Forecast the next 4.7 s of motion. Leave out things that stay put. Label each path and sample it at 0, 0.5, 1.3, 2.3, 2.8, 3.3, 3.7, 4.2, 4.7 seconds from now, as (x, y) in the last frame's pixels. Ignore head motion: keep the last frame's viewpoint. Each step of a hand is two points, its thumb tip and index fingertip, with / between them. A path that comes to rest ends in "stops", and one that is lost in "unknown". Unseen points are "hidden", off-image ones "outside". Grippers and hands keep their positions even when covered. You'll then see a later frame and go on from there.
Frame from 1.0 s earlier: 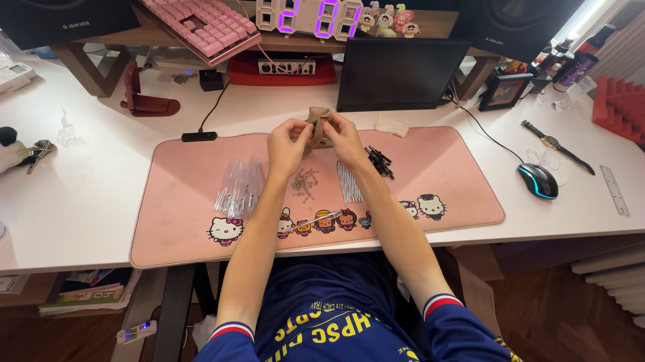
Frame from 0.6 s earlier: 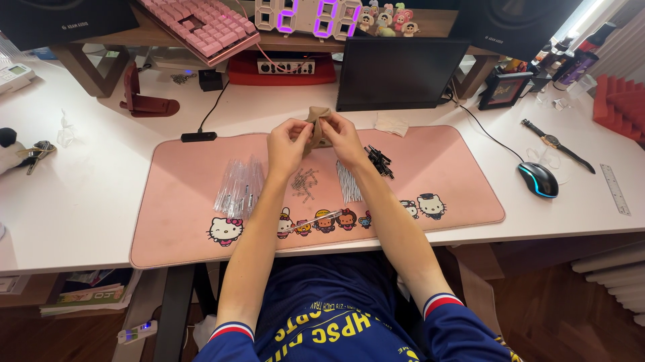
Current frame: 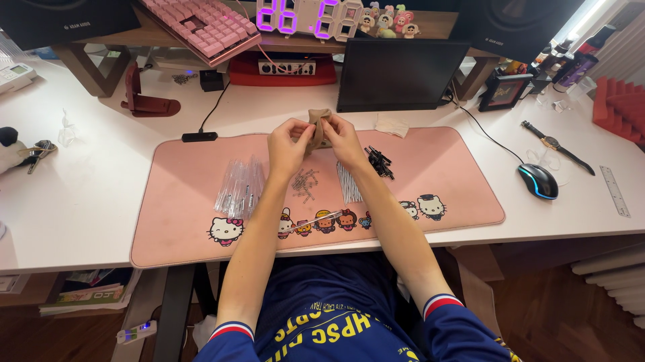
small black pen part: hidden hidden hidden hidden hidden (312, 121) (312, 123) (305, 122) (295, 116)
left hand: (314, 126)/(312, 126) (314, 126)/(312, 127) (313, 128)/(311, 126) (310, 124)/(308, 123) (311, 122)/(307, 121) (308, 120)/(304, 117) (309, 122)/(306, 118) (311, 123)/(308, 118) (304, 116)/(302, 113)

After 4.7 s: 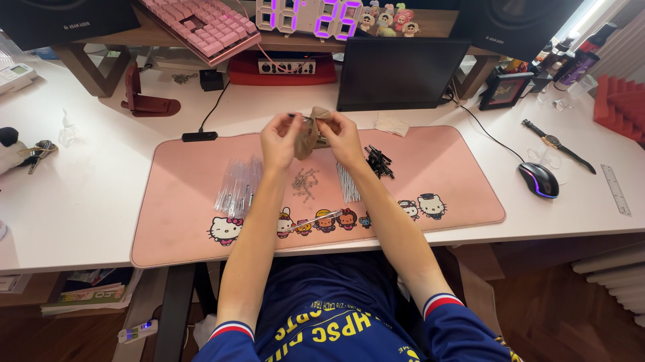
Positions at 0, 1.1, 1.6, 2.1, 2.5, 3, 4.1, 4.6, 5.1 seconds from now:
small black pen part: (294, 116) hidden hidden hidden hidden (309, 115) (328, 122) stops
clear pen barrel with refill: (316, 219) (316, 219) (316, 219) (316, 219) (316, 219) (316, 219) hidden (326, 214) (313, 153)
left hand: (303, 116)/(301, 113) (313, 125)/(318, 144) (316, 130)/(312, 135) (314, 128)/(313, 136) (313, 127)/(312, 135) (304, 119)/(307, 130) (336, 212)/(327, 203) (340, 216)/(330, 210) (325, 135)/(322, 137)
right hand: (312, 119)/(314, 118) (320, 117)/(316, 114) (318, 116)/(316, 116) (319, 116)/(316, 115) (322, 116)/(317, 114) (332, 118)/(335, 104) (333, 109)/(333, 105) stops

